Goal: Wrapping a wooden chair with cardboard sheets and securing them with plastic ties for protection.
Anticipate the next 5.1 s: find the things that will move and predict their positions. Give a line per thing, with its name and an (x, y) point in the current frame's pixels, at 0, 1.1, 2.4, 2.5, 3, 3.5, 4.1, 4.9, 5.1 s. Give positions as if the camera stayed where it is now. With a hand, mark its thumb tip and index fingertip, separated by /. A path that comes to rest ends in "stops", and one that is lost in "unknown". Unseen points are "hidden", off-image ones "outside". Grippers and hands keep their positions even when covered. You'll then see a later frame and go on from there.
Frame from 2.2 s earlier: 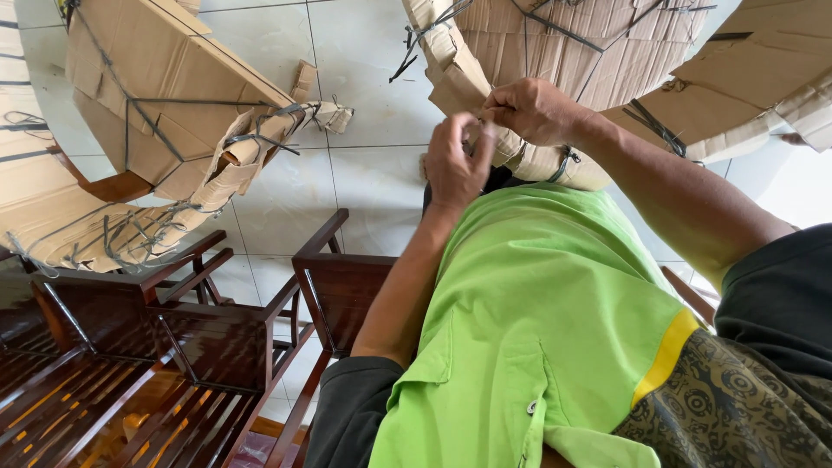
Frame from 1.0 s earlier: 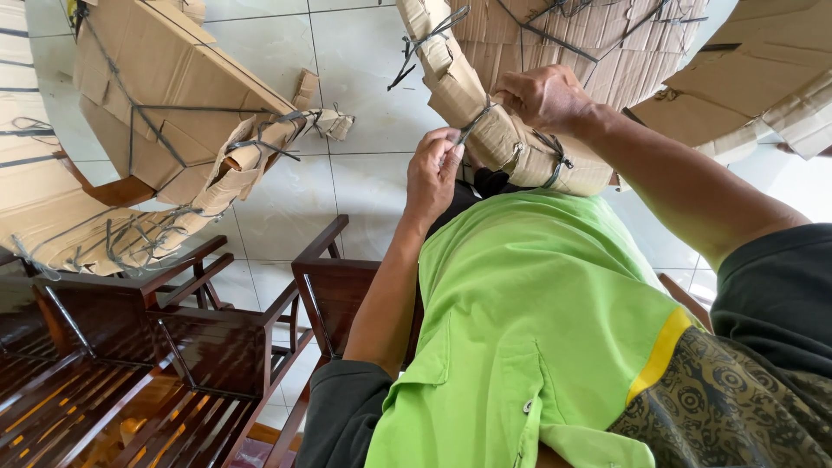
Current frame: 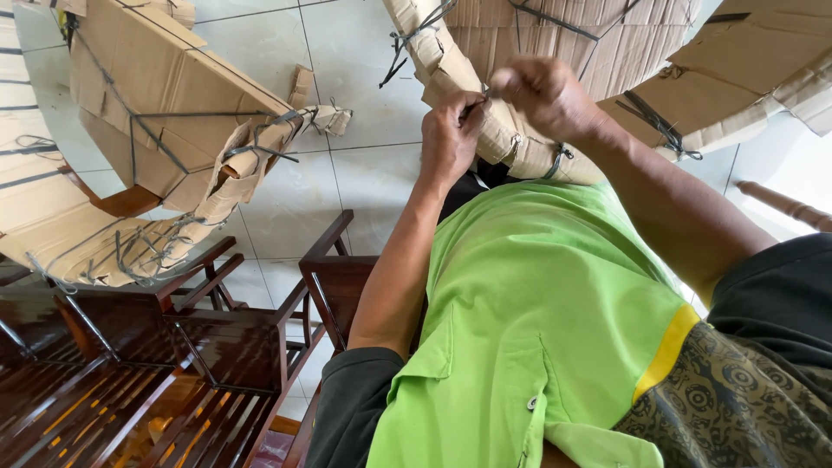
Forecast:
left hand: (487, 107)/(488, 107) (480, 101)/(483, 99) (461, 102)/(445, 84) (461, 115)/(440, 82) (461, 119)/(455, 79) (451, 107)/(450, 80) (450, 108)/(445, 81) (448, 109)/(463, 97) (462, 110)/(462, 97)
right hand: (500, 74)/(500, 95) (486, 95)/(488, 105) (473, 99)/(482, 89) (469, 99)/(477, 93) (472, 108)/(463, 97) (470, 98)/(467, 98) (467, 96)/(470, 95) stops

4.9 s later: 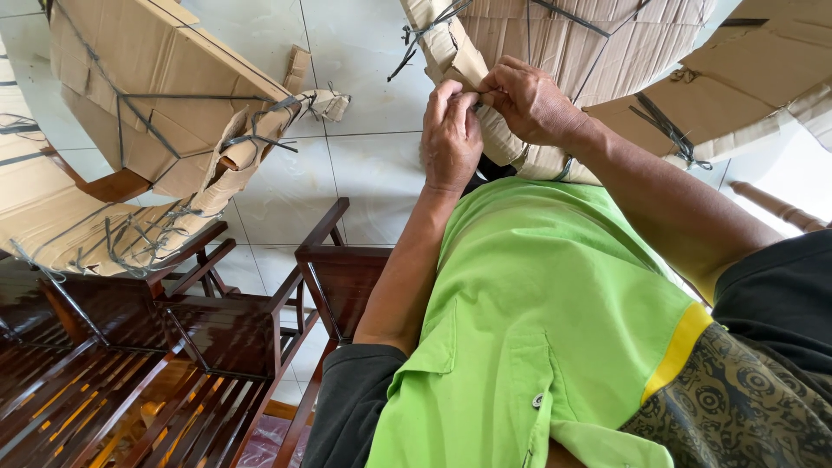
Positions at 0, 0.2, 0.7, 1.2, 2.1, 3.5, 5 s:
short dark plastic tie: (477, 101) (476, 101) (481, 99) (482, 102) (486, 84) stops
left hand: (460, 106)/(477, 94) (475, 107)/(476, 94) (474, 100)/(476, 99) (468, 107)/(472, 105) (441, 136)/(429, 130) (495, 284)/(499, 301) (514, 100)/(474, 130)
right hand: (479, 92)/(486, 93) (482, 91)/(488, 93) (488, 102)/(487, 92) (487, 92)/(497, 93) (516, 101)/(513, 100) (580, 149)/(576, 123) outside

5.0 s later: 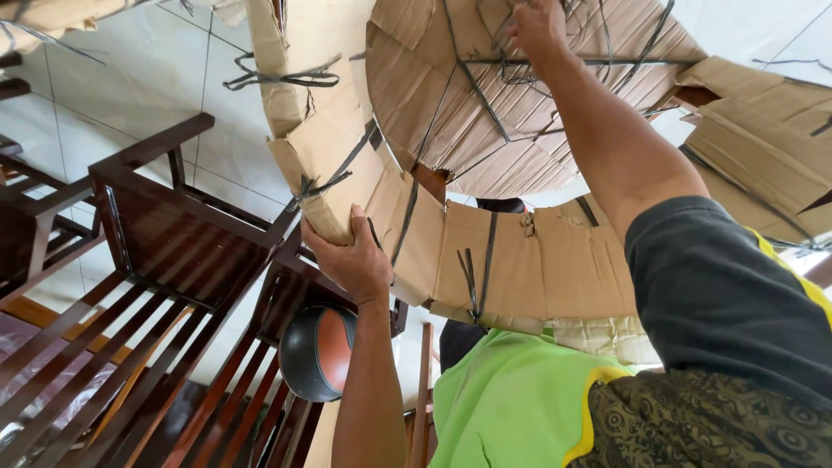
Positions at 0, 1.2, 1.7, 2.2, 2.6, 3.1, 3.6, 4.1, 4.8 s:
long dark plastic tie: (520, 58) (599, 79) (691, 299) (575, 381) (541, 346) (548, 395) (508, 395) (531, 394) (526, 395)
left hand: (357, 206)/(308, 210) (353, 209)/(310, 211) (355, 210)/(301, 203) (536, 334)/(567, 345) (535, 347)/(538, 342) (509, 371)/(517, 370) (531, 408)/(534, 394) (525, 407)/(530, 393) (505, 370)/(506, 371)
right hand: (515, 21)/outside (618, 47)/(611, 36) (740, 275)/(759, 263) (585, 417)/(586, 399) (578, 388)/(545, 359) (536, 415)/(527, 407) (505, 398)/(502, 390) (542, 399)/(537, 370) (580, 419)/(571, 413)

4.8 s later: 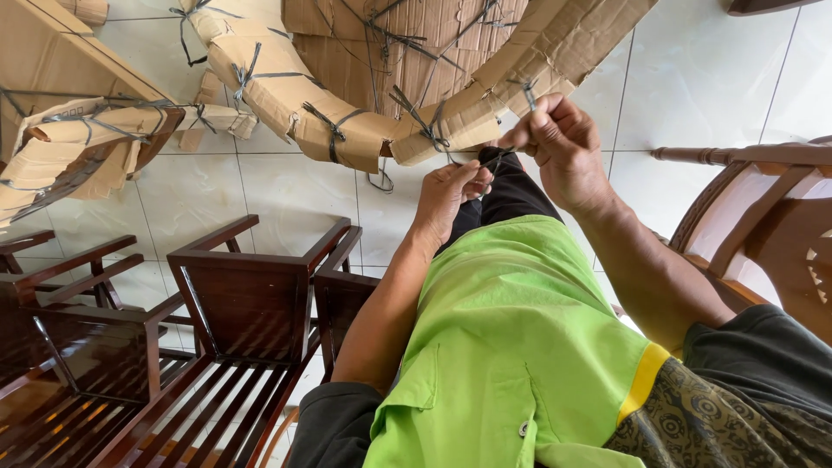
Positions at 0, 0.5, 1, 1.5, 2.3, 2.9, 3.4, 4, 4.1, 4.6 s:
long dark plastic tie: (498, 156) (478, 145) (516, 120) (596, 58) (575, 68) (522, 29) (512, 23) (520, 40) (521, 41) (511, 16)
creased cardboard sheet: (566, 49) (566, 49) (566, 49) (566, 49) (545, 31) (542, 30) (539, 30) stops
left hand: (478, 161)/(488, 171) (489, 142)/(491, 162) (348, 62)/(369, 53) (554, 31)/(510, 2) (569, 71)/(539, 24) (561, 56)/(542, 12) (560, 48)/(544, 11) (572, 66)/(545, 22) (576, 71)/(544, 25) (585, 70)/(536, 25)
right hand: (533, 110)/(527, 119) (487, 161)/(484, 160) (583, 141)/(577, 151) (624, 77)/(613, 92) (620, 62)/(610, 67) (495, 34)/(524, 24) (477, 20)/(503, 14) (476, 1)/outside outside (476, 1)/(479, 10)

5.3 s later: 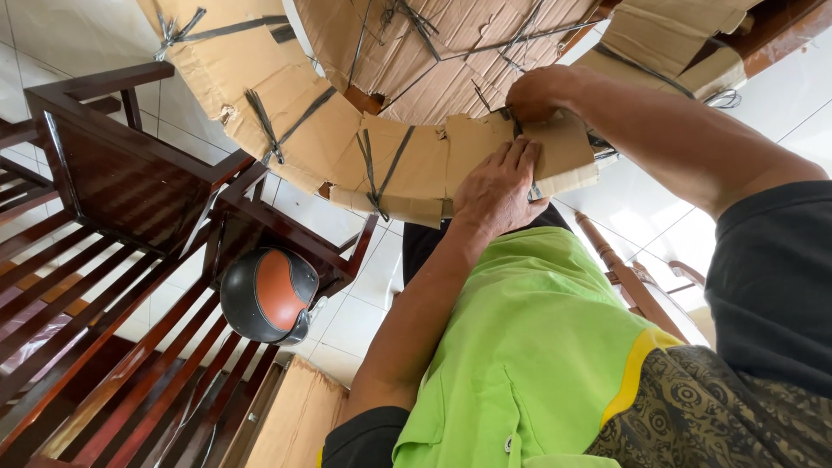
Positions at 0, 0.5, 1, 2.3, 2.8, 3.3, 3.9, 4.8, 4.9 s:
long dark plastic tie: (514, 124) (511, 128) (532, 184) (537, 234) (513, 117) (501, 161) (485, 197) (458, 144) (462, 145)
creased cardboard sheet: (525, 153) (521, 152) (505, 170) (526, 192) (524, 168) (521, 170) (472, 172) (434, 176) (434, 176)
left hand: (546, 205)/(534, 143) (544, 200)/(526, 143) (550, 192)/(528, 151) (537, 164)/(546, 151) (531, 146)/(522, 124) (544, 107)/(521, 106) (556, 133)/(523, 135) (499, 126)/(482, 121) (513, 132)/(497, 127)
right hand: (522, 112)/(517, 115) (534, 106)/(513, 104) (530, 155)/(522, 143) (519, 181)/(535, 149) (500, 216)/(502, 180) (485, 220)/(500, 183) (522, 250)/(531, 216) (489, 139)/(489, 127) (492, 140)/(482, 146)

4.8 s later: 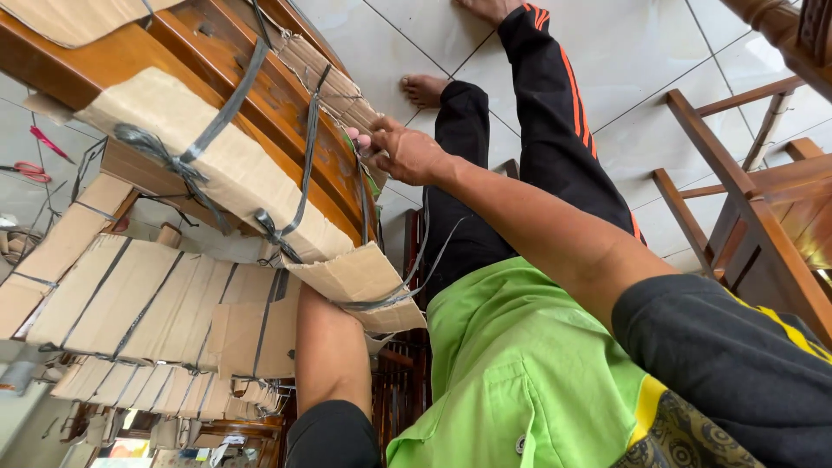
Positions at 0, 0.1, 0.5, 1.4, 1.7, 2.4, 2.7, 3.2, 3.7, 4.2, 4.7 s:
long dark plastic tie: (365, 208) (362, 211) (394, 250) (378, 277) (368, 306) (374, 285) (367, 276) (358, 303) (358, 284) (371, 262) (345, 253)
creased cardboard sheet: (364, 283) (364, 283) (369, 256) (336, 287) (328, 293) (303, 343) (303, 345) (282, 384) stops
left hand: (352, 160)/(364, 146) (359, 150)/(370, 134) (318, 191)/(330, 149) (338, 263)/(290, 238) (334, 256)/(290, 238) (359, 284)/(352, 281) (352, 278)/(355, 274) (345, 284)/(365, 293) (374, 272)/(371, 272) (350, 280)/(365, 285) (349, 269)/(364, 274)
right hand: (376, 159)/(369, 145) (377, 156)/(387, 162) (409, 171)/(431, 182) (424, 307)/(441, 298) (383, 334)/(404, 314) (385, 296)/(416, 291) (418, 311)/(435, 302) (374, 324)/(388, 323) (330, 297)/(360, 289) (382, 235)/(391, 234) (384, 248)/(350, 244)

